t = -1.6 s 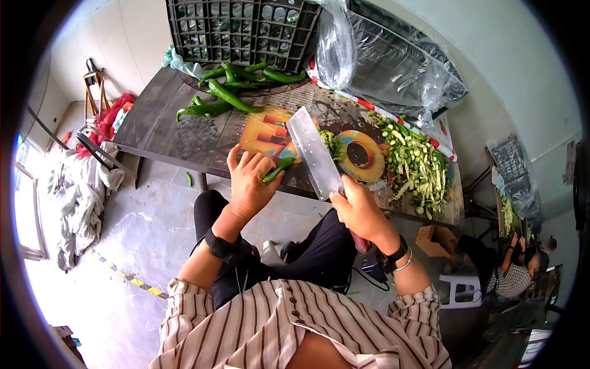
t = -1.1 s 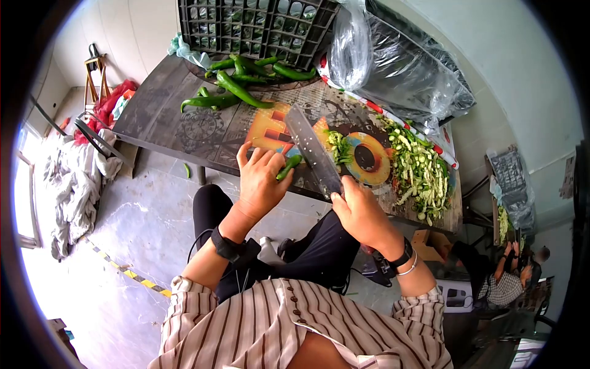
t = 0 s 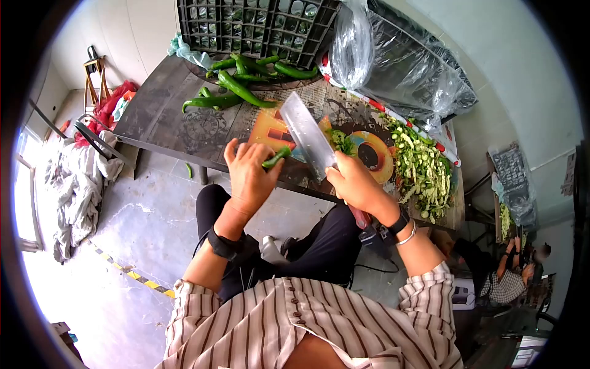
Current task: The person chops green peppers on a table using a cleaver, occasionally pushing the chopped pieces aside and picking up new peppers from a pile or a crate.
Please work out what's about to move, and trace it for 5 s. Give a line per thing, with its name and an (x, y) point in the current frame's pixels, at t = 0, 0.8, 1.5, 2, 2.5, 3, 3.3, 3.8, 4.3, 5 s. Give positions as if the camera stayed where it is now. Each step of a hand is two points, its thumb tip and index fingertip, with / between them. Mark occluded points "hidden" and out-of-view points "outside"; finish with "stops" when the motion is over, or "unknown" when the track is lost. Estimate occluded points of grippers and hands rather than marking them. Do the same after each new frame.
steel cleaver with red-brown handle: (313, 145) (383, 171) (419, 195) (416, 198) (397, 187) (377, 183) (364, 178) (338, 169) (341, 169) (348, 149)
green pepper: (275, 158) (308, 152) (288, 138) (314, 143) (310, 146) (307, 149) (299, 157) (296, 165) (298, 156) (305, 156)
left hand: (279, 158)/(271, 155) (311, 151)/(309, 142) (359, 134)/(359, 129) (309, 135)/(320, 127) (305, 159)/(314, 151) (301, 157)/(310, 146) (296, 168)/(305, 156) (287, 162)/(294, 151) (285, 145)/(297, 138) (292, 152)/(295, 145)
right hand: (327, 168)/(333, 169) (385, 196)/(384, 200) (416, 220)/(413, 224) (413, 222)/(411, 226) (397, 215)/(395, 221) (379, 212)/(378, 218) (366, 209)/(367, 212) (343, 200)/(345, 205) (347, 198)/(346, 202) (355, 185)/(358, 191)

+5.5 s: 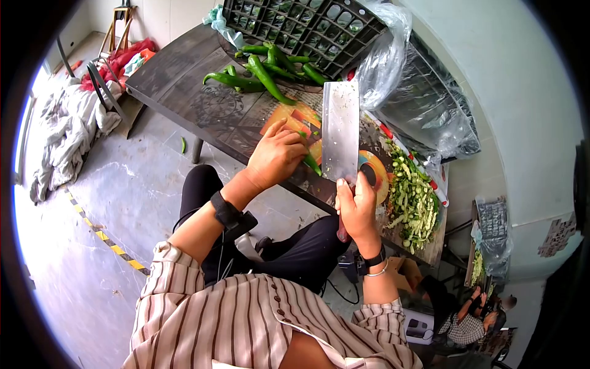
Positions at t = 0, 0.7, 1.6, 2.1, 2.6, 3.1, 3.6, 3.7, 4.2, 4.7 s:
steel cleaver with red-brown handle: (340, 141) (342, 141) (333, 148) (330, 146) (323, 134) (313, 121) (306, 111) (309, 120) (341, 171) (371, 196)
left hand: (301, 155)/(303, 151) (301, 155)/(301, 152) (299, 157)/(303, 155) (302, 156)/(303, 153) (301, 156)/(302, 153) (300, 155)/(301, 151) (299, 152)/(301, 151) (300, 153)/(301, 152) (300, 154)/(303, 150) (312, 163)/(324, 145)
right hand: (338, 180)/(343, 185) (335, 179)/(338, 185) (330, 182)/(333, 187) (325, 183)/(332, 188) (320, 169)/(328, 173) (315, 154)/(325, 155) (312, 131)/(319, 134) (316, 146)/(323, 150) (344, 202)/(347, 208) (364, 226)/(361, 229)

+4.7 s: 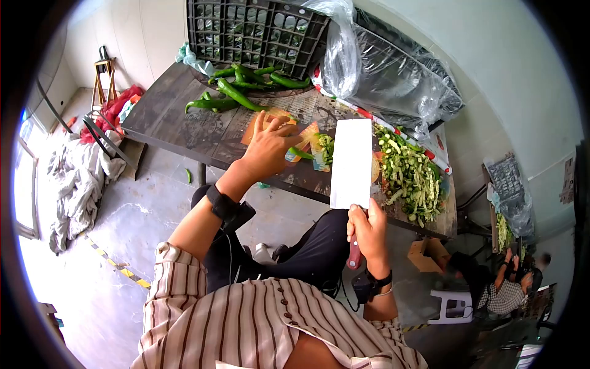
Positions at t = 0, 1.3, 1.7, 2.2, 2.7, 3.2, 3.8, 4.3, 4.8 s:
steel cleaver with red-brown handle: (352, 173) (351, 183) (342, 178) (335, 166) (309, 149) (301, 150) (299, 148) (299, 145) (292, 131)
green pepper: (298, 152) (289, 150) (282, 152) (285, 156) stops
left hand: (292, 158)/(299, 139) (289, 154)/(285, 138) (276, 155)/(279, 142) (274, 157)/(277, 146) (280, 155)/(282, 151) stops
right hand: (352, 204)/(351, 208) (349, 212)/(349, 217) (341, 207)/(342, 211) (338, 195)/(340, 201) (323, 179)/(333, 181) (320, 172)/(329, 169) (321, 168)/(328, 164) (322, 165)/(332, 162) (312, 149)/(320, 149)

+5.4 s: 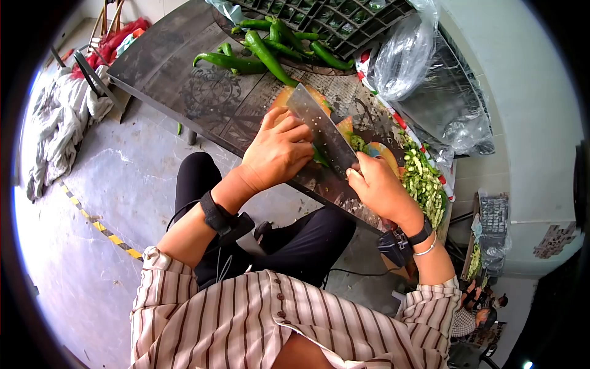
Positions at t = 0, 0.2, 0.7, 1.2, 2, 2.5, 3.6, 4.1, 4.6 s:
steel cleaver with red-brown handle: (325, 137) (321, 125) (324, 135) (312, 120) (312, 121) (320, 128) (310, 120) (314, 134) (307, 117)
green pepper: (318, 156) (319, 156) (317, 155) (316, 156) (316, 157) (315, 156) (302, 149) stops
left hand: (308, 154)/(304, 154) (307, 155)/(308, 153) (306, 154)/(306, 152) (305, 155)/(306, 153) (308, 154)/(307, 154) (308, 152)/(306, 149) (292, 152)/(292, 152) stops
right hand: (348, 168)/(357, 169) (340, 159)/(349, 161) (345, 167)/(355, 167) (333, 153)/(343, 154) (333, 156)/(343, 156) (341, 160)/(353, 162) (329, 152)/(336, 151) (337, 167)/(347, 166) (326, 146)/(335, 147)

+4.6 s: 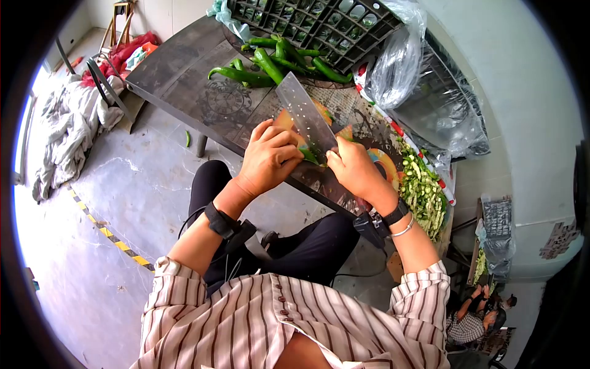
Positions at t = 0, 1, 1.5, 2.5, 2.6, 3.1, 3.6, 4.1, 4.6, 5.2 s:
steel cleaver with red-brown handle: (311, 125) (307, 125) (306, 131) (302, 123) (306, 124) (291, 121) (362, 142) (379, 154) (336, 148) (329, 148)
green pepper: (307, 154) (307, 154) (305, 154) (303, 152) (305, 154) (300, 153) (296, 153) (313, 159) (314, 161) (316, 162)
left hand: (296, 158)/(298, 154) (296, 158)/(297, 155) (296, 157)/(298, 155) (295, 157)/(297, 156) (296, 159)/(297, 156) (296, 159)/(298, 158) (297, 159)/(300, 143) (308, 162)/(315, 150) (307, 161)/(315, 152) (308, 159)/(312, 154)
right hand: (328, 150)/(336, 150) (331, 153)/(340, 154) (327, 159)/(336, 159) (321, 149)/(330, 149) (325, 152)/(334, 152) (315, 154)/(325, 151) (369, 163)/(369, 165) (381, 179)/(377, 176) (345, 180)/(352, 183) (341, 178)/(349, 180)

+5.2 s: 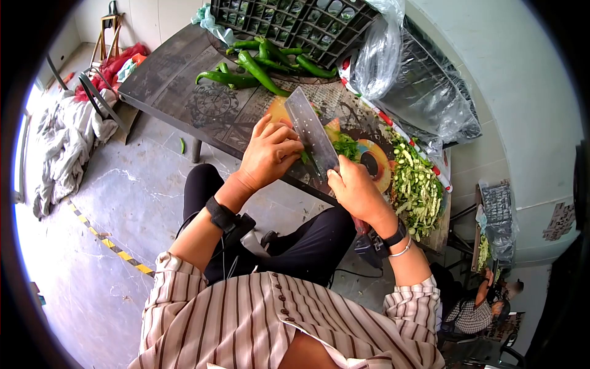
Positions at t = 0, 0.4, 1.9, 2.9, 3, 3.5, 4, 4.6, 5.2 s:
steel cleaver with red-brown handle: (315, 140) (315, 140) (312, 124) (322, 125) (330, 129) (376, 158) (387, 187) (395, 203) (395, 211)
left hand: (296, 153)/(299, 148) (295, 154)/(298, 151) (296, 153)/(296, 152) (295, 154)/(295, 152) (295, 153)/(295, 152) (299, 148)/(305, 141) (309, 142)/(314, 142) (398, 132)/(408, 121) (342, 146)/(353, 142)
right hand: (328, 169)/(337, 170) (330, 167)/(338, 170) (323, 149)/(330, 151) (333, 152)/(339, 154) (339, 154)/(344, 156) (377, 182)/(374, 185) (384, 211)/(381, 215) (387, 223)/(385, 227) (390, 228)/(387, 233)

